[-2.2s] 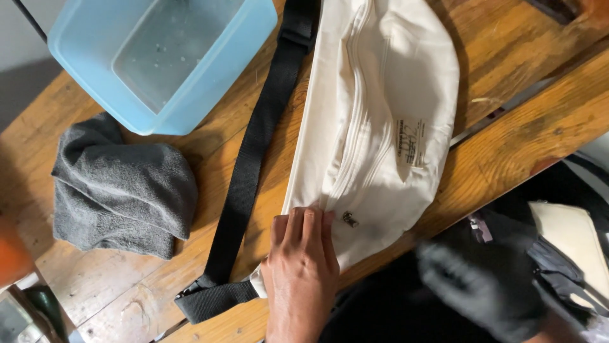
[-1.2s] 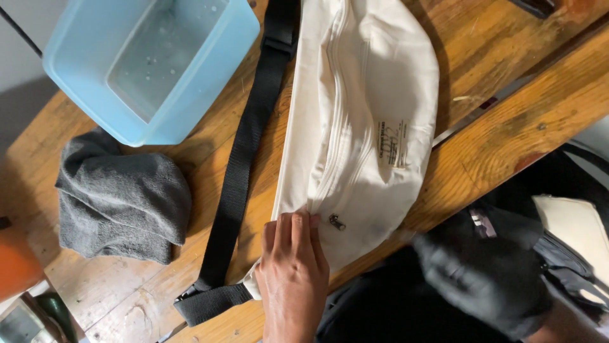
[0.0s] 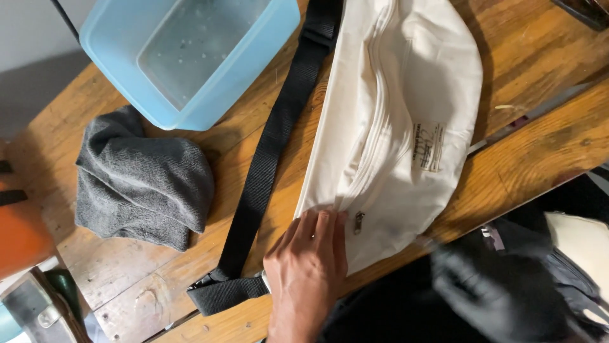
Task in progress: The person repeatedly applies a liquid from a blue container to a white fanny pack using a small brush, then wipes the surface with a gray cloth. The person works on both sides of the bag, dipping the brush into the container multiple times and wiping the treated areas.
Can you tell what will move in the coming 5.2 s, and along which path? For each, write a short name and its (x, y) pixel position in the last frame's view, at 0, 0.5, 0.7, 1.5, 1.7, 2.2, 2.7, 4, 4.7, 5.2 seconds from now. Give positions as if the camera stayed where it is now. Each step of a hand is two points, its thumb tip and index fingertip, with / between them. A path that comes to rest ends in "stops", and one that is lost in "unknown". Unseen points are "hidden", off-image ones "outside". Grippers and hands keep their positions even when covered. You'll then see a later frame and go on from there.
white fanny pack with black strap: (392, 135) (391, 133) (390, 131) (390, 140) (391, 139) (392, 136) (393, 129) (385, 136) (383, 142) (373, 170)
small clear-handled brush: (426, 243) (436, 242) (416, 257) (446, 228) (409, 265) (447, 227) (444, 210) (456, 161) (441, 207) (279, 90)
left hand: (341, 213)/(334, 231) (338, 214)/(334, 232) (341, 214)/(336, 230) (336, 217)/(337, 230) (338, 216)/(337, 235) (342, 216)/(340, 237) (369, 207)/(346, 210) (342, 212)/(336, 231) (335, 228)/(330, 228) (340, 232)/(329, 227)
right hand: (451, 269)/(443, 235) (462, 272)/(451, 250) (456, 280)/(440, 253) (458, 275)/(455, 260) (440, 282)/(436, 276) (468, 243)/(462, 222) (456, 229)/(451, 217) (478, 200)/(483, 196) (472, 221)/(474, 218) (333, 105)/(335, 88)

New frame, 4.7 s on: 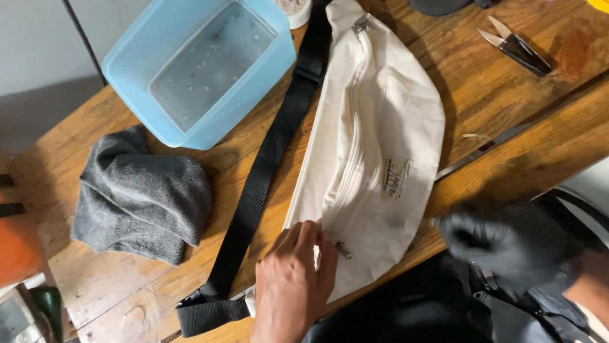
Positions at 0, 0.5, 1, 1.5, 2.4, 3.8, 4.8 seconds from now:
white fanny pack with black strap: (366, 160) (357, 184) (347, 176) (342, 178) (331, 168) (337, 169) (344, 155)
small clear-handled brush: (421, 222) (277, 111) (188, 53) (249, 47) (395, 221) (351, 263) (404, 169)
left hand: (323, 238)/(319, 238) (328, 242)/(318, 237) (312, 293)/(298, 284) (295, 262)/(287, 254) (277, 242)/(277, 231) (281, 242)/(284, 228) (298, 214)/(297, 227)
right hand: (449, 235)/(450, 231) (321, 124)/(323, 111) (192, 41)/(204, 42) (260, 37)/(277, 29) (416, 249)/(407, 228) (384, 271)/(374, 257) (421, 190)/(420, 184)

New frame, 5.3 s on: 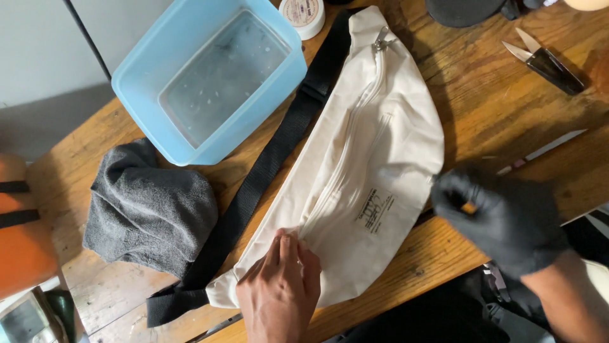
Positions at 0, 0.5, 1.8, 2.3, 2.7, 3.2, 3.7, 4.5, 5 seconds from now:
white fanny pack with black strap: (354, 179) (352, 172) (346, 182) (352, 194) (348, 200) (344, 196) (350, 186) (347, 199) (344, 194)
small clear-handled brush: (423, 174) (410, 180) (404, 195) (419, 197) (407, 129) (408, 134) (411, 133) (427, 236) (401, 277)
gray cloth: (150, 212) (150, 212) (150, 212) (150, 212) (147, 204) (364, 205) (336, 245) (171, 236) (171, 236)
left hand: (296, 243)/(296, 245) (295, 240)/(296, 246) (300, 247)/(295, 262) (301, 249)/(296, 265) (182, 230)/(135, 197) (365, 276)/(363, 250) (372, 307)/(377, 302) (280, 284)/(256, 270) (286, 262)/(283, 255)
right hand: (436, 202)/(438, 198) (430, 212)/(433, 213) (420, 222)/(420, 219) (435, 222)/(434, 205) (411, 156)/(412, 112) (410, 157)/(415, 128) (409, 157)/(411, 121) (453, 272)/(439, 241) (435, 292)/(422, 272)

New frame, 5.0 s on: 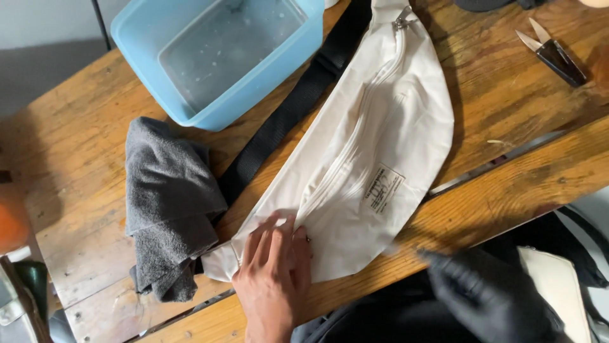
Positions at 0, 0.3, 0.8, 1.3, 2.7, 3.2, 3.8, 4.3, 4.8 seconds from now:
white fanny pack with black strap: (362, 162) (361, 159) (361, 154) (361, 163) (355, 160) (357, 167) (355, 167) (353, 175) (351, 163)
small clear-handled brush: (407, 252) (419, 235) (406, 237) (459, 163) (452, 76) (457, 88) (413, 41) (401, 53) (409, 48)
gray cloth: (171, 205) (171, 205) (171, 205) (171, 205) (171, 205) (171, 205) (234, 143) (377, 123) (275, 275)
left hand: (295, 231)/(293, 223) (292, 229)/(294, 223) (291, 225)/(292, 232) (289, 224)/(290, 221) (285, 225)/(285, 217) (286, 231)/(281, 219) (259, 215)/(259, 164) (418, 168)/(433, 156) (297, 314)/(296, 320)
right hand: (439, 266)/(430, 245) (445, 253)/(438, 232) (452, 242)/(439, 217) (485, 174)/(475, 151) (479, 68)/(459, 60) (488, 67)/(464, 67) (429, 65)/(409, 46) (426, 83)/(416, 67) (425, 77)/(408, 48)

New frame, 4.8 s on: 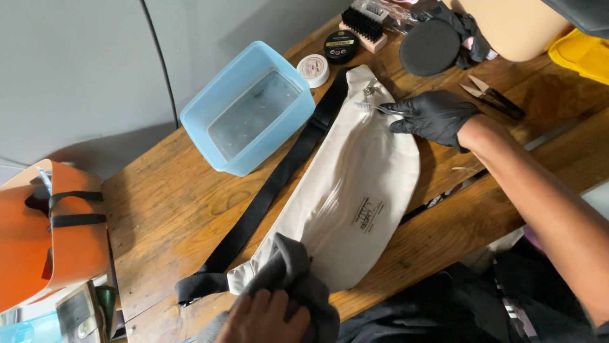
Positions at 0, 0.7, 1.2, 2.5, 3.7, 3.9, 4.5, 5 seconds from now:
white fanny pack with black strap: (344, 195) (340, 188) (340, 187) (347, 178) (404, 204) (401, 206) (384, 196) (382, 197)
small clear-handled brush: (378, 108) (390, 188) (421, 201) (449, 49) (479, 45) (429, 92) (398, 96) (393, 89)
gray cloth: (285, 291) (211, 238) (211, 238) (201, 231) (416, 156) (390, 150) (367, 225) (336, 305)
left hand: (299, 317)/(296, 320) (311, 250)/(293, 238) (295, 238)/(295, 243) (253, 242)/(250, 219) (439, 193)/(455, 164) (441, 153)/(443, 147) (407, 226)/(409, 227) (348, 312)/(359, 283)
right hand: (393, 126)/(379, 108) (420, 209)/(407, 185) (439, 236)/(428, 221) (501, 47)/(477, 53) (474, 105)/(465, 97) (444, 96)/(438, 95) (398, 105)/(420, 110) (406, 106)/(415, 106)

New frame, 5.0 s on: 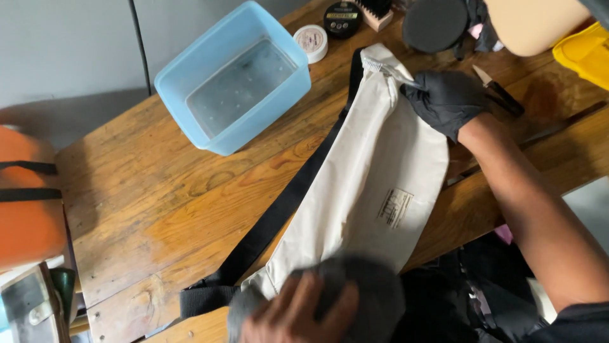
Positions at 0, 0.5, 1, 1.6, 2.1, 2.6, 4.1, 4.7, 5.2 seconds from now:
white fanny pack with black strap: (369, 186) (377, 198) (389, 187) (376, 187) (380, 188) (393, 181) (538, 81) (498, 89) (341, 165)
small clear-handled brush: (392, 73) (393, 72) (395, 70) (374, 74) (375, 77) (438, 33) hidden hidden (586, 59)
gray cloth: (328, 300) (325, 174) (270, 248) (303, 202) (301, 185) (171, 227) (143, 250) stops
left hand: (341, 308)/(355, 279) (355, 186)/(362, 168) (280, 263)/(299, 230) (328, 218)/(337, 208) (306, 221)/(321, 188) (213, 255)/(173, 211) (366, 201)/(362, 56) (93, 268)/(64, 185) unknown
right hand: (404, 93)/(412, 94) (402, 88)/(415, 90) (403, 84)/(420, 89) (378, 91)/(411, 85) (378, 93)/(411, 86) (404, 73)/(412, 54) outside outside (543, 107)/(518, 93)

